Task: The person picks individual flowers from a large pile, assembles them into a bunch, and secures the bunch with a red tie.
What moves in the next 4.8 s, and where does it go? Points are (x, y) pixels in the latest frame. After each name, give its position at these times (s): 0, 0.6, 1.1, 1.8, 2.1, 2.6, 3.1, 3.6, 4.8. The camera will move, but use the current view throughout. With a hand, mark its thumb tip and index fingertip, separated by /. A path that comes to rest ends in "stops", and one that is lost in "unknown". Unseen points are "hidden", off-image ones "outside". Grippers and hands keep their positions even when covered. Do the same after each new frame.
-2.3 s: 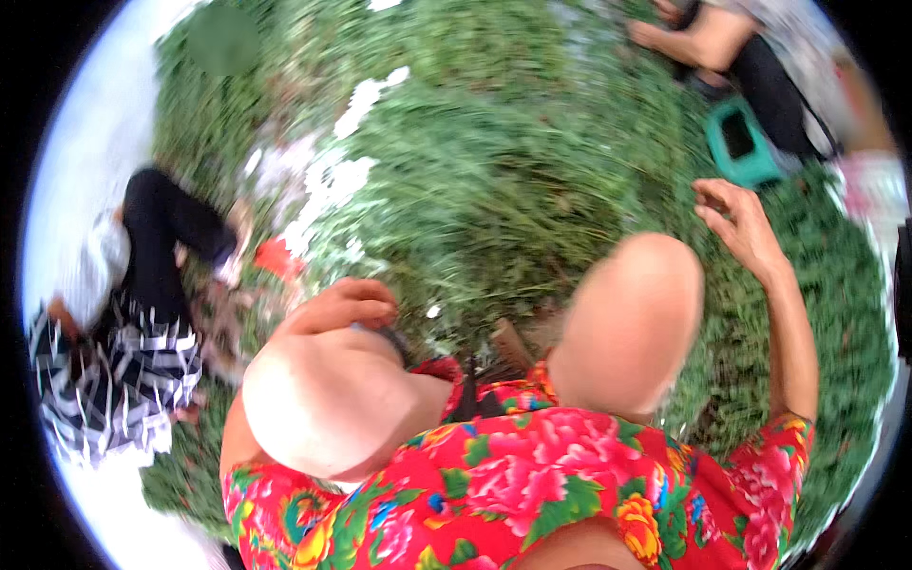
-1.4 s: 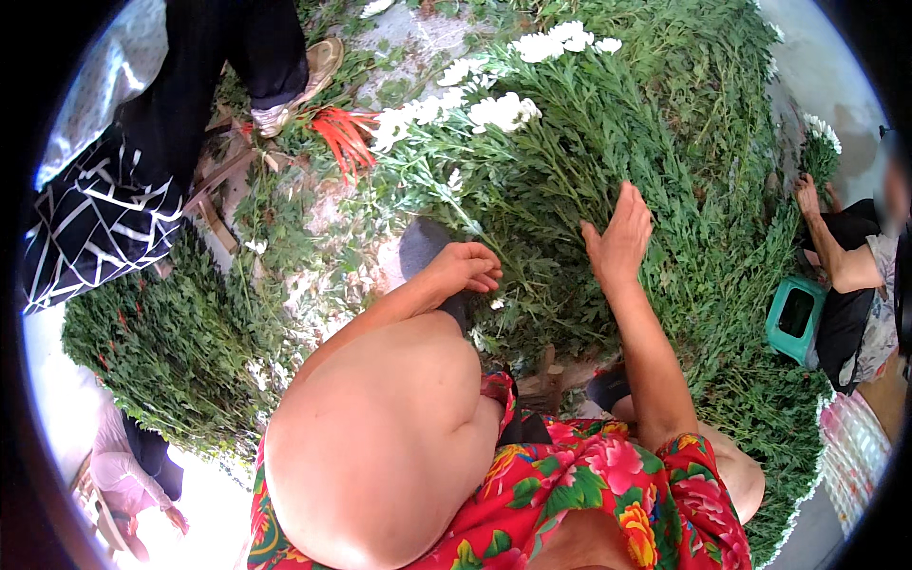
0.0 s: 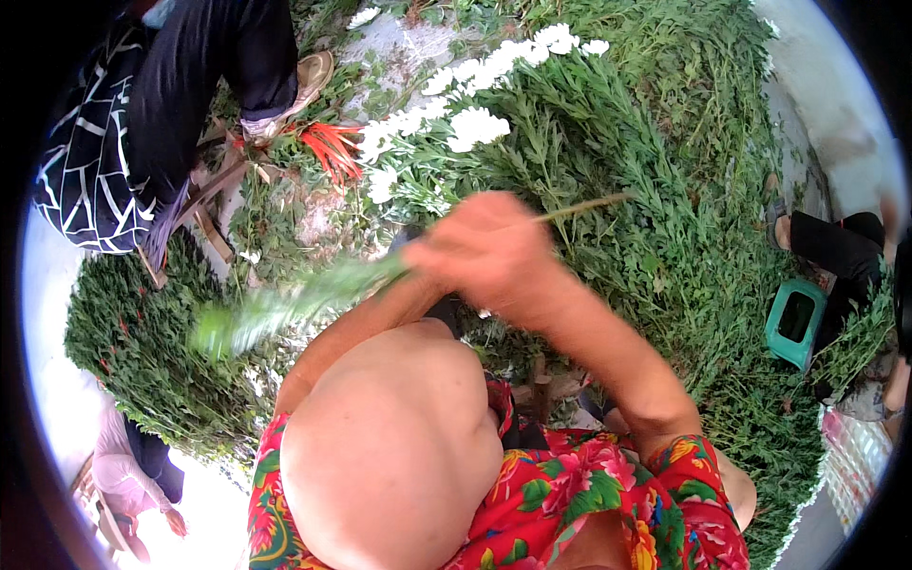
bunch of white chrysanthemums: (349, 285) (471, 205) (468, 215) (460, 218) (457, 215) (454, 219) (447, 221) (428, 248) (443, 188)
left hand: (486, 213)/(500, 209) (466, 188)/(496, 189) (468, 187)/(493, 175) (454, 194)/(478, 188) (448, 195)/(474, 188) (444, 198)/(470, 190) (438, 200)/(462, 190) (412, 229)/(435, 220) (459, 188)/(476, 183)
right hand: (445, 267)/(423, 253) (582, 236)/(586, 210) (576, 264)/(575, 241) (580, 240)/(584, 215) (592, 225)/(597, 214) (599, 302)/(602, 280) (574, 266)/(581, 234) (580, 234)/(584, 212) (513, 242)/(514, 228)

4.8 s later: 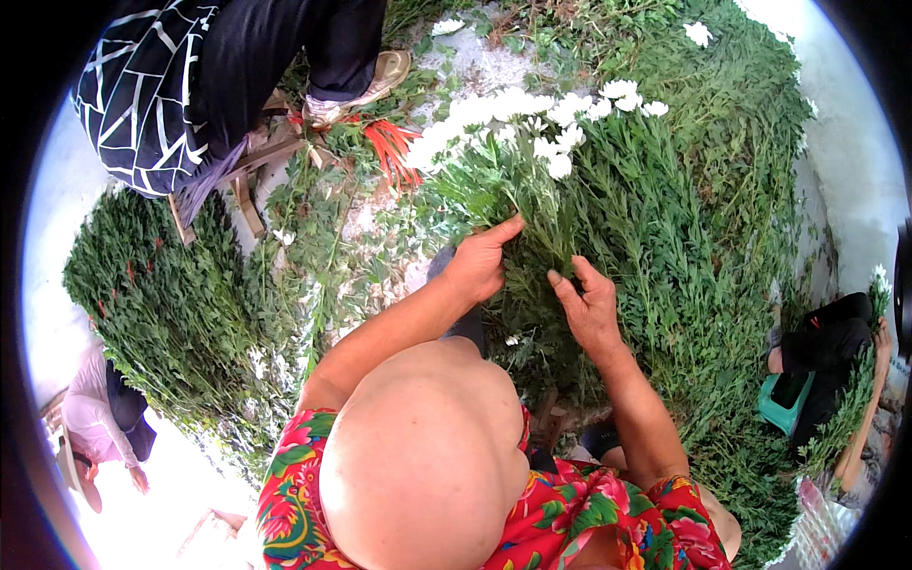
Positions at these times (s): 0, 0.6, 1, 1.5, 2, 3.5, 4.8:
bunch of white chrysanthemums: (502, 214) (508, 216) (503, 225) (503, 225) (495, 227) (487, 239) (488, 236)
left hand: (518, 217)/(534, 216) (519, 215)/(545, 221) (504, 228)/(530, 233) (509, 227)/(535, 230) (506, 232)/(525, 220) (488, 231)/(508, 226) (496, 231)/(519, 227)
right hand: (558, 277)/(561, 265) (588, 253)/(594, 226) (570, 276)/(576, 258) (602, 256)/(598, 234) (547, 285)/(543, 266) (582, 269)/(589, 249) (630, 252)/(640, 234)

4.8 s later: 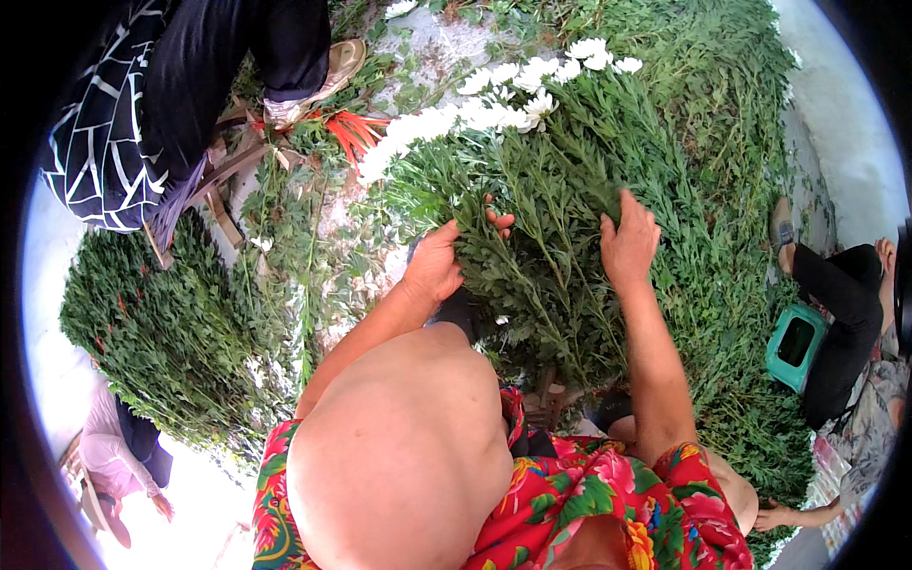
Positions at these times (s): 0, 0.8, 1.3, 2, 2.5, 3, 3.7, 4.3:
left hand: (466, 210)/(491, 203) (464, 199)/(504, 202) (461, 207)/(488, 206) (468, 217)/(489, 207) (453, 221)/(471, 216) (448, 221)/(466, 216) (457, 215)/(478, 203) (456, 217)/(488, 214)
right hand: (612, 215)/(621, 196) (525, 297)/(508, 272) (552, 245)/(553, 221) (512, 287)/(499, 262) (602, 208)/(618, 193) (638, 177)/(649, 175) (673, 174)/(675, 150) (527, 257)/(514, 228)

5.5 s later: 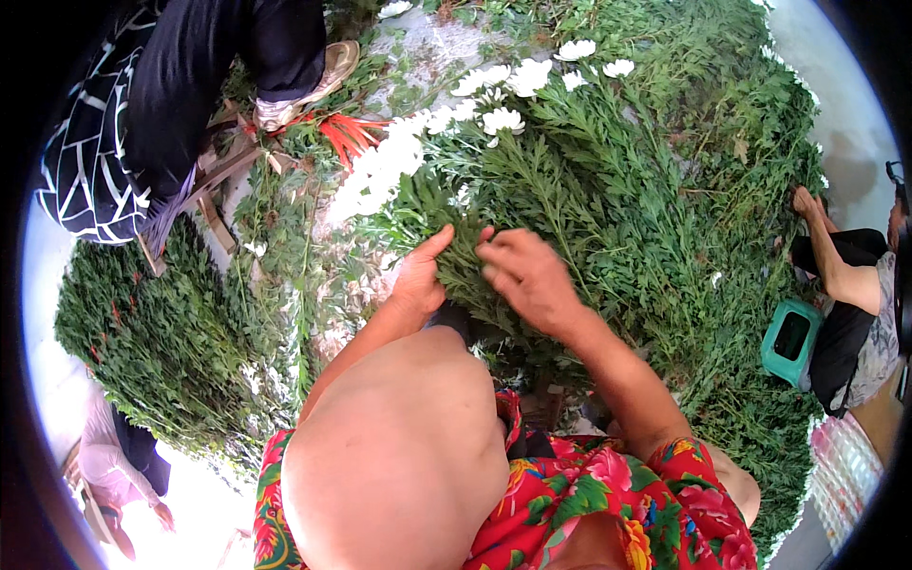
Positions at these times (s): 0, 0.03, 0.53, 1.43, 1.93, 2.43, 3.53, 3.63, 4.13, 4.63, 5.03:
right hand: (493, 275)/(485, 248) (516, 254)/(512, 228) (618, 209)/(615, 187) (560, 228)/(569, 218) (511, 272)/(497, 245) (605, 191)/(611, 169) (607, 187)/(617, 170) (611, 182)/(622, 170) (640, 165)/(639, 143) (654, 171)/(657, 173) (668, 156)/(659, 156)

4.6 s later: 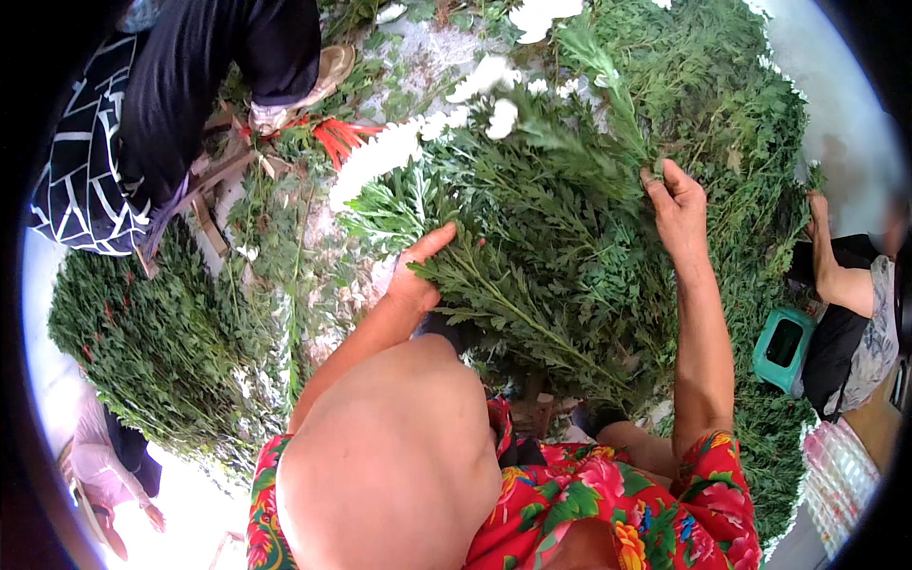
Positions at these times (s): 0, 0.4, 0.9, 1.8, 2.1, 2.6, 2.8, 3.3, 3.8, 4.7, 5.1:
bunch of white chrysanthemums: (435, 235) (435, 240) (428, 241) (433, 234) (438, 227) (434, 222) (441, 223) (572, 167) hidden (735, 440) (716, 396)
left hand: (443, 226)/(466, 225) (435, 223)/(459, 226) (434, 225)/(457, 227) (444, 231)/(473, 225) (448, 231)/(482, 224) (453, 229)/(483, 227) (460, 228)/(491, 228) (618, 248)/(644, 235) unknown
right hand: (647, 179)/(650, 180) (662, 163)/(652, 163) (642, 218)/(626, 221) (645, 144)/(637, 110) (671, 157)/(668, 120) (516, 265)/(498, 222) (511, 276)/(487, 236) (725, 346)/(739, 325) unknown

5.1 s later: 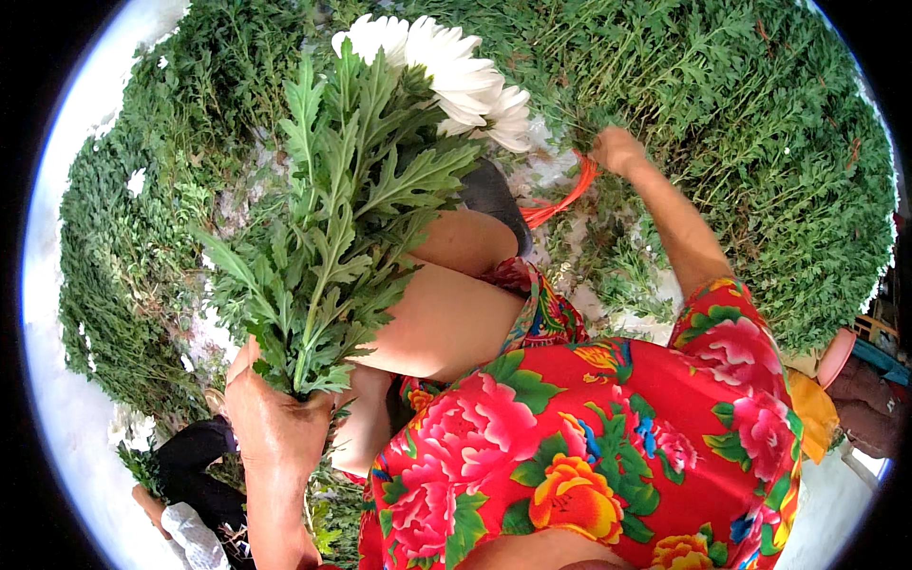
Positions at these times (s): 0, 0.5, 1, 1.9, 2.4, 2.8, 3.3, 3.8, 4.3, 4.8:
bunch of white chrysanthemums: (356, 221) (358, 215) (361, 218) (361, 219) (360, 213) (288, 231) (345, 287) (360, 296) (335, 365) (332, 380)
red tie: hidden hidden hidden (577, 192) (590, 182) (666, 162) (272, 307) (258, 299) (325, 348) (308, 347)
left hand: (320, 391)/(293, 347) (324, 393)/(298, 354) (332, 396)/(293, 348) (328, 397)/(300, 357) (325, 393)/(297, 353) (306, 425)/(269, 382) (380, 425)/(339, 295) (373, 341)/(343, 304) (294, 364)/(275, 357) (275, 348)/(301, 337)
right hand: (584, 145)/(597, 147) (599, 158)/(598, 159) (613, 156)/(612, 156) (589, 168)/(591, 176) (606, 168)/(606, 172) (638, 152)/(640, 155) (453, 291)/(447, 276) (378, 428)/(365, 429) (301, 311)/(288, 311) (290, 327)/(279, 323)

